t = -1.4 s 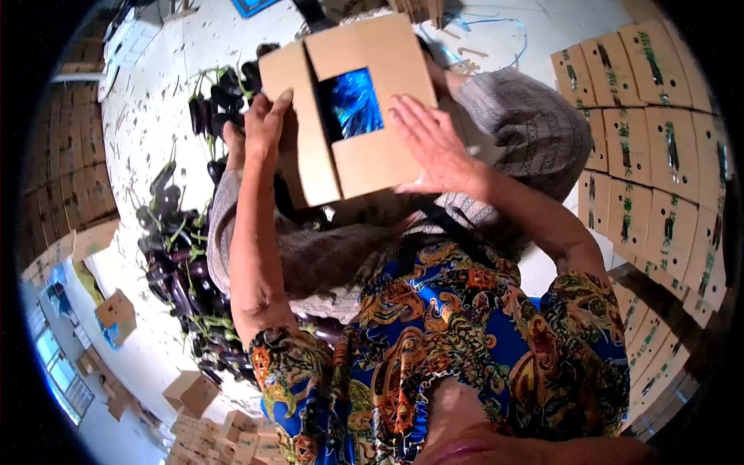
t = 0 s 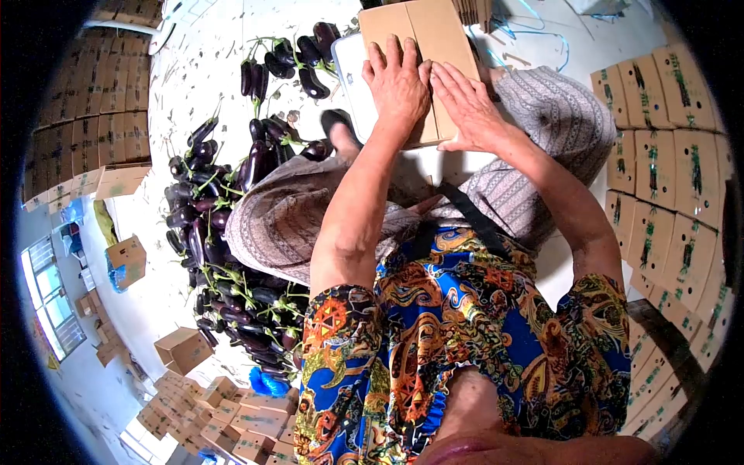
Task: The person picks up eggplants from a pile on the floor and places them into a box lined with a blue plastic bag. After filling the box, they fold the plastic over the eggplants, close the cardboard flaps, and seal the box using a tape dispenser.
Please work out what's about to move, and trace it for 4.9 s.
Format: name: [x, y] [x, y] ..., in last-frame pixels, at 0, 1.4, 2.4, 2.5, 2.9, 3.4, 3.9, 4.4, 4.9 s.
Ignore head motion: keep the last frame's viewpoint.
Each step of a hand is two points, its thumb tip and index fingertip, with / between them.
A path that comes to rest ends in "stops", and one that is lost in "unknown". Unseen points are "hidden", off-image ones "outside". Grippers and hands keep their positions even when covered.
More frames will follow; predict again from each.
brown cardboard box: [421, 72] [425, 84] [440, 89] [442, 85] [433, 91] [430, 88] [435, 96] [437, 90] [437, 90]
yellow tape dispenser: hidden [561, 112] [569, 156] [566, 153] [554, 151] [540, 26] [412, 39] [411, 53] [382, 65]
left hand: [428, 63]/[411, 40] [430, 35]/[421, 5] [432, 13]/[417, 4] [433, 11]/[418, 3] [419, 17]/[410, 7] [421, 9]/[405, 4] [419, 14]/[410, 3] [333, 36]/[364, 51] [347, 63]/[354, 78]
right hand: [443, 144]/[436, 74] [453, 74]/outside [573, 160]/[580, 139] [574, 167]/[581, 149] [560, 155]/[569, 150] [553, 33]/[539, 12] [436, 76]/[432, 21] [440, 82]/[425, 30] [418, 88]/[403, 42]

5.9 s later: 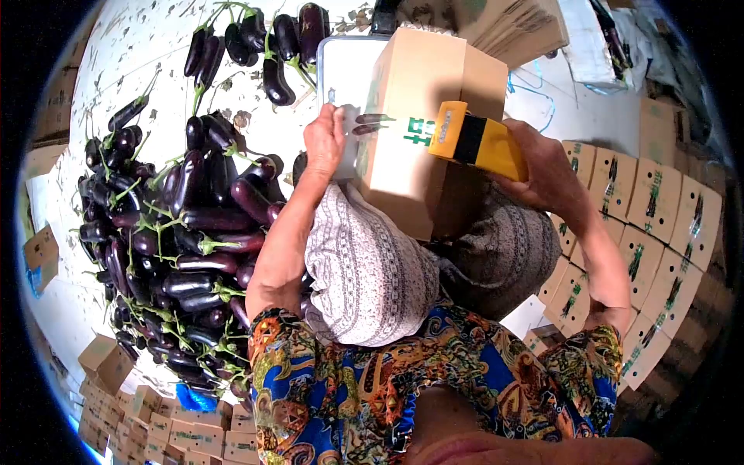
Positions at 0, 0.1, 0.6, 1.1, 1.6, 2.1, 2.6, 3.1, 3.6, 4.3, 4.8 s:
brown cardboard box: [428, 130] [430, 131] [444, 137] [458, 140] [451, 161] [451, 164] [451, 154] [457, 140] [417, 131] [403, 111] [393, 110]
yellow tape dispenser: [474, 139] [476, 141] [482, 145] [476, 146] [472, 147] [479, 149] [479, 147] [507, 160] [511, 152] [391, 90] [494, 143]
left hand: [341, 110]/[337, 116] [358, 112]/[353, 117] [363, 96]/[363, 89] [460, 77]/[457, 39] [459, 64]/[451, 43] [464, 67]/[448, 43] [459, 62]/[445, 42] [449, 54]/[440, 27] [399, 153]/[417, 170] [354, 68]/[342, 63] [338, 65]/[326, 62]
right hand: [497, 172]/[503, 126] [497, 172]/[502, 127] [501, 173]/[507, 127] [496, 171]/[505, 129] [487, 170]/[497, 123] [496, 175]/[503, 131] [496, 169]/[504, 128] [517, 179]/[527, 152] [513, 172]/[524, 133] [420, 120]/[422, 71] [506, 166]/[516, 131]

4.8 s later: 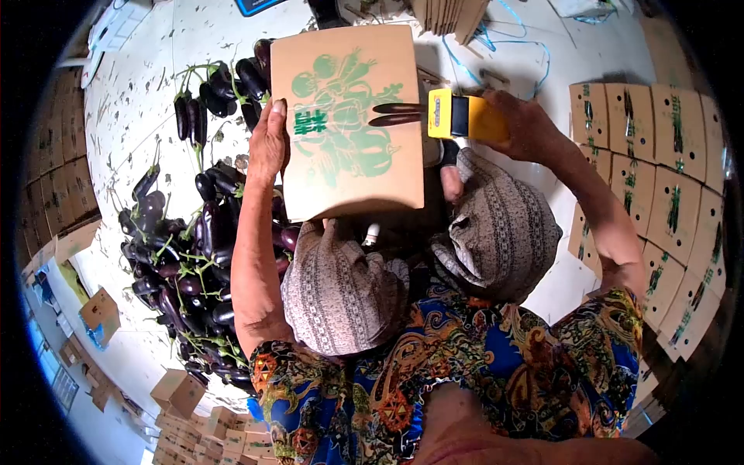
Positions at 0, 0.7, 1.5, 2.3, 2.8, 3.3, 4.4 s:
brown cardboard box: [346, 122] [354, 120] [338, 126] [333, 122] [328, 121] [347, 123] [356, 158]
yellow tape dispenser: [465, 116] [457, 122] [308, 122] [476, 131] [455, 130] [450, 117] [419, 86]
left hand: [279, 103]/[278, 98] [285, 98]/[315, 104] [288, 105]/[286, 93] [272, 102]/[269, 102] [268, 104]/[270, 104] [297, 93]/[287, 82] [279, 169]/[303, 176]
right hand: [487, 137]/[484, 96] [466, 140]/[469, 103] [356, 126]/[342, 92] [480, 150]/[490, 121] [469, 138]/[470, 120] [449, 128]/[451, 111] [416, 75]/[405, 79]

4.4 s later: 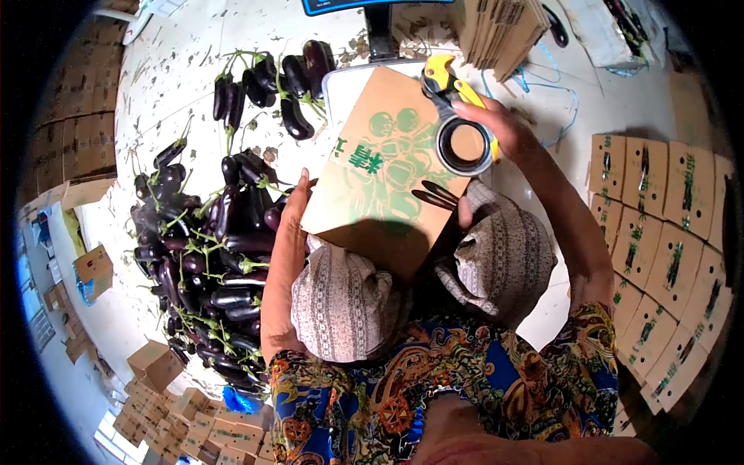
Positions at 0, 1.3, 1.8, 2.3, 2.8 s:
brown cardboard box: [386, 172] [428, 150] [417, 161] stops
yellow tape dispenser: [458, 116] [541, 137] [451, 110] [428, 118] [442, 127]
left hand: [309, 169]/[329, 180] [313, 76]/[343, 74] [335, 69]/[380, 85] [371, 103]/[380, 112] [277, 106]/[280, 119]
right hand: [458, 106]/[446, 107] [553, 134]/[542, 120] [451, 163]/[473, 97] [437, 164]/[453, 104] [458, 166]/[470, 116]

